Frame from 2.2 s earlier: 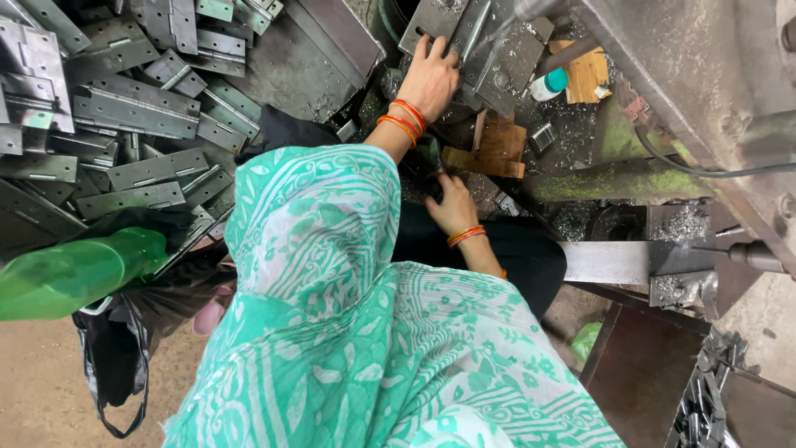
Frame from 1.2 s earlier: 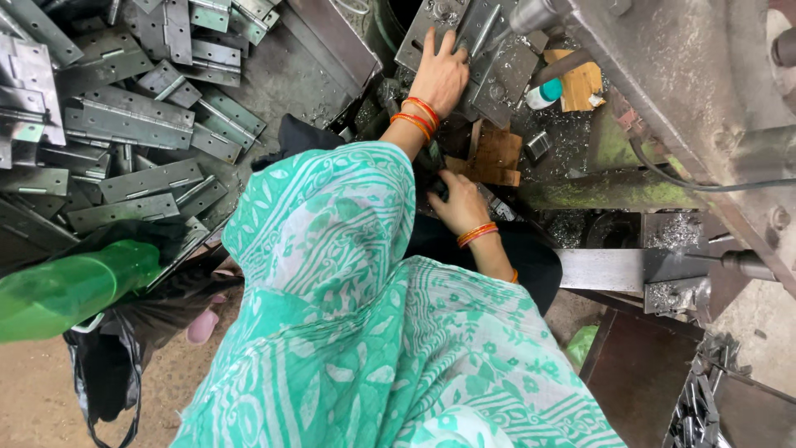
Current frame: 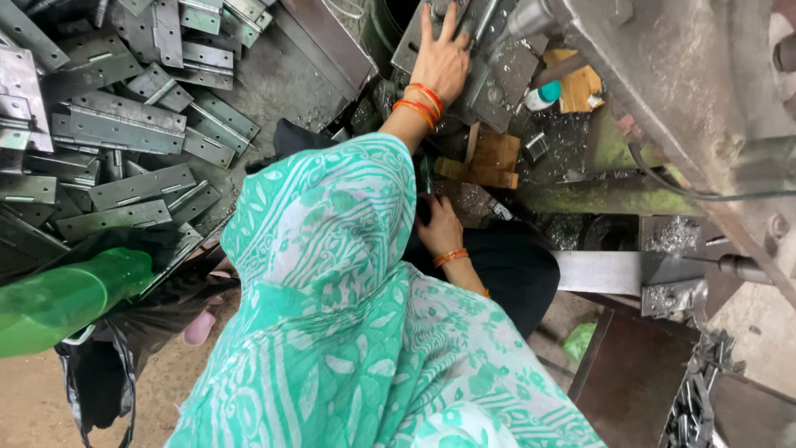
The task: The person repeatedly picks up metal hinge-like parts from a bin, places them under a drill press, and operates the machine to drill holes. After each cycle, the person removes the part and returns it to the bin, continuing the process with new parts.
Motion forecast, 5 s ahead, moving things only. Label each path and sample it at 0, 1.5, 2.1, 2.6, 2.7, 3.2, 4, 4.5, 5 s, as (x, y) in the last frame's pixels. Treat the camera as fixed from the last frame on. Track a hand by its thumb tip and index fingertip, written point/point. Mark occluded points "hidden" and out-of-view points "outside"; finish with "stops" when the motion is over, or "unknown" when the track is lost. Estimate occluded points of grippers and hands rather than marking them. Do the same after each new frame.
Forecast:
steel hinge: (483, 22) (454, 65) (446, 75) (474, 119) (477, 119) (426, 97) (438, 101) stops
metal crank handle with black grip: (425, 203) (432, 193) (432, 192) (463, 194) stops
left hand: (465, 60)/(453, 58) (438, 123)/(431, 116) (452, 136)/(449, 125) (459, 122)/(465, 104) (462, 122)/(465, 105) (419, 112)/(430, 90) (407, 103)/(422, 82) (409, 89)/(433, 68) (415, 86)/(427, 70)
right hand: (414, 217)/(420, 198) (426, 210)/(435, 186) (424, 207)/(429, 188) (491, 158)/(512, 134) (494, 160)/(516, 136) (476, 270)/(479, 255) (428, 297)/(420, 286) (416, 307)/(407, 286) (420, 334)/(411, 306)

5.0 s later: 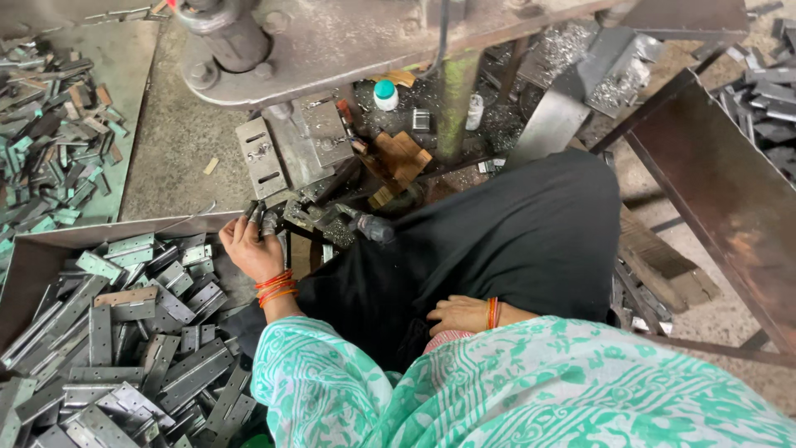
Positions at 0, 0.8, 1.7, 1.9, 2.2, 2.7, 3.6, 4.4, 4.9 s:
steel hinge: (331, 183) (331, 183) (331, 183) (331, 183) (331, 183) (345, 183) (373, 184) (382, 199) (357, 167)
left hand: (264, 229)/(257, 215) (267, 227)/(259, 211) (267, 206)/(254, 196) (266, 213)/(258, 199) (270, 213)/(269, 194) (291, 208)/(287, 201) (313, 222)/(301, 209) (310, 224)/(304, 208) (292, 201)/(269, 184)
right hand: (455, 348)/(432, 336) (449, 333)/(430, 322) (594, 348)/(590, 325) (634, 341)/(629, 334) (620, 359)/(625, 366) (625, 334)/(637, 331) (380, 204)/(371, 182) (370, 216)/(363, 194) (349, 193)/(335, 189)

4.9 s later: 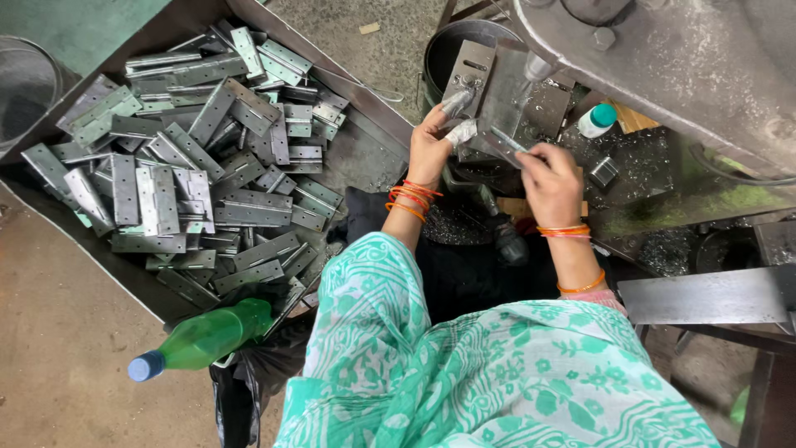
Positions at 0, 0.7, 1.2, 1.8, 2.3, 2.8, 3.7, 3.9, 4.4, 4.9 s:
steel hinge: (501, 144) (485, 136) (473, 120) (472, 101) (466, 97) (461, 87) (466, 72) (474, 74) (469, 82) (473, 68)
metal crank handle with black grip: (509, 241) (509, 241) (509, 241) (462, 237) (462, 215) (449, 233) (456, 217) (459, 236) (451, 243) (458, 236)
left hand: (473, 132)/(468, 100) (448, 137)/(449, 115) (452, 161)/(452, 141) (455, 138)/(452, 135) (452, 133)/(450, 127) (450, 123)/(448, 116) (453, 115)/(453, 109) (459, 119)/(460, 112) (459, 127)/(458, 117) (464, 107)/(460, 102)
right hand: (525, 170)/(521, 158) (476, 177)/(470, 155) (470, 201)/(479, 167) (454, 249)/(473, 212) (461, 234)/(479, 188) (444, 252)/(461, 213) (452, 232)/(470, 200) (454, 249)/(468, 213) (445, 254)/(461, 215) (452, 248)/(469, 216)

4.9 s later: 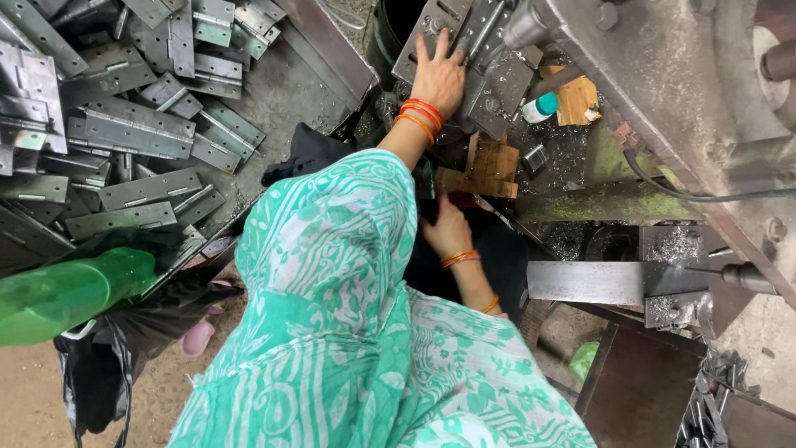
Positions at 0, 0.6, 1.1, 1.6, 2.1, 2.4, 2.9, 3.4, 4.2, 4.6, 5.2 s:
steel hinge: (485, 32) (488, 38) (492, 31) (497, 48) (497, 48) (497, 48) (497, 48) (497, 48) (497, 48) hidden hidden
steel hinge: (141, 128) (141, 128) (141, 128) hidden hidden hidden (215, 75) (310, 26) (477, 54) (484, 45) (476, 41)
metal crank handle with black grip: (429, 205) (427, 204) (421, 203) (459, 180) (457, 181) (451, 184) (453, 186) (446, 184) (447, 178) (449, 174) (418, 195)
left hand: (459, 74)/(454, 68) (457, 80)/(453, 74) (457, 79)/(463, 55) (315, 108)/(314, 84) (235, 84)/(239, 79) (230, 93)/(236, 92) (223, 105)/(229, 100) (302, 60)/(318, 28) (460, 96)/(462, 76) (454, 95)/(460, 80) (458, 98)/(458, 82)
right hand: (419, 217)/(440, 187) (422, 222)/(438, 188) (411, 216)/(433, 181) (449, 188)/(463, 166) (446, 188)/(459, 166) (443, 191)/(454, 170) (443, 196)/(454, 174) (437, 198)/(449, 171) (438, 194)/(451, 161) (442, 190)/(461, 154) (405, 209)/(432, 174)

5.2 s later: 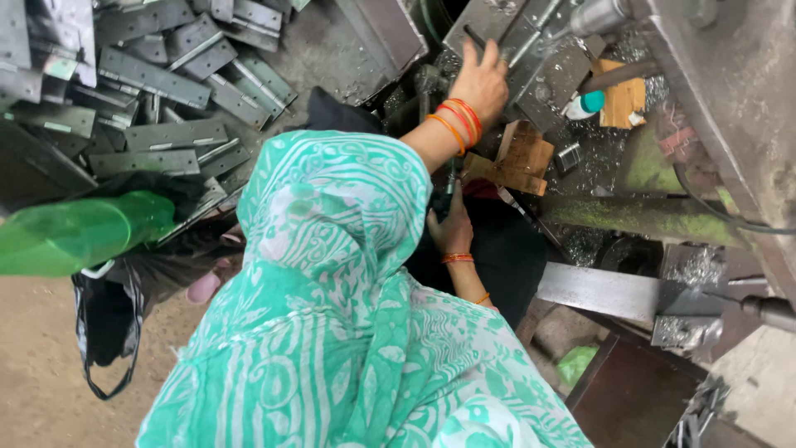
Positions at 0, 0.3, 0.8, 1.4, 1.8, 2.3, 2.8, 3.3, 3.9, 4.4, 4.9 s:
steel hinge: (525, 47) (532, 56) (527, 41) (530, 22) (539, 13) (536, 24) (528, 35) (517, 79) (555, 111) (557, 137) (511, 132)
metal crank handle with black grip: (443, 199) (475, 189) (447, 202) (445, 196) (463, 189) (447, 200) (468, 187) (530, 237) stops
left hand: (494, 102)/(495, 85) (513, 103)/(506, 86) (502, 86)/(500, 74) (505, 70)/(499, 64) (508, 63)/(499, 56) (507, 64)/(501, 51) (498, 86)/(492, 76) (462, 128)/(467, 113) (489, 124)/(501, 105) (491, 117)/(517, 100) (474, 118)/(486, 91)
right hand: (429, 212)/(460, 179) (463, 202)/(485, 173) (427, 219)/(457, 188) (427, 214)/(454, 181) (450, 204)/(474, 169) (428, 220)/(453, 191) (464, 204)/(483, 180) (538, 437)/(558, 388) (492, 284)/(512, 236) (544, 160)/(565, 137) (506, 168)/(513, 140)

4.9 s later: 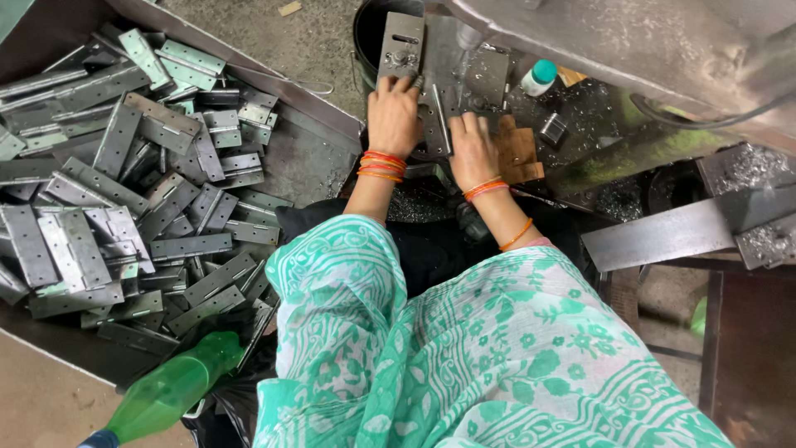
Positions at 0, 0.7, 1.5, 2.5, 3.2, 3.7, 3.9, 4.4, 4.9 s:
steel hinge: (437, 119) (425, 88) (417, 45) (411, 44) (420, 27) (407, 65) stops
steel hinge: (261, 208) (261, 208) (261, 208) (261, 208) (261, 208) (261, 208) (261, 208) (248, 152) (273, 122)
metal crank handle with black grip: (471, 221) (434, 209) (426, 215) (419, 214) (423, 204) (434, 195) stops
left hand: (413, 117)/(413, 90) (416, 116)/(418, 109) (419, 85)/(417, 80) (424, 87)/(418, 80) (433, 64)/(428, 57) (385, 83)/(374, 52) (306, 135)/(303, 120) (262, 164)/(273, 154) (326, 116)/(328, 104)
right hand: (460, 150)/(454, 123) (434, 234)/(438, 205) (427, 222)/(430, 198) (422, 227)/(424, 205) (419, 221)/(423, 200) (443, 194)/(449, 175) (443, 193)/(449, 176) (443, 191)/(449, 173) (443, 188)/(449, 169)

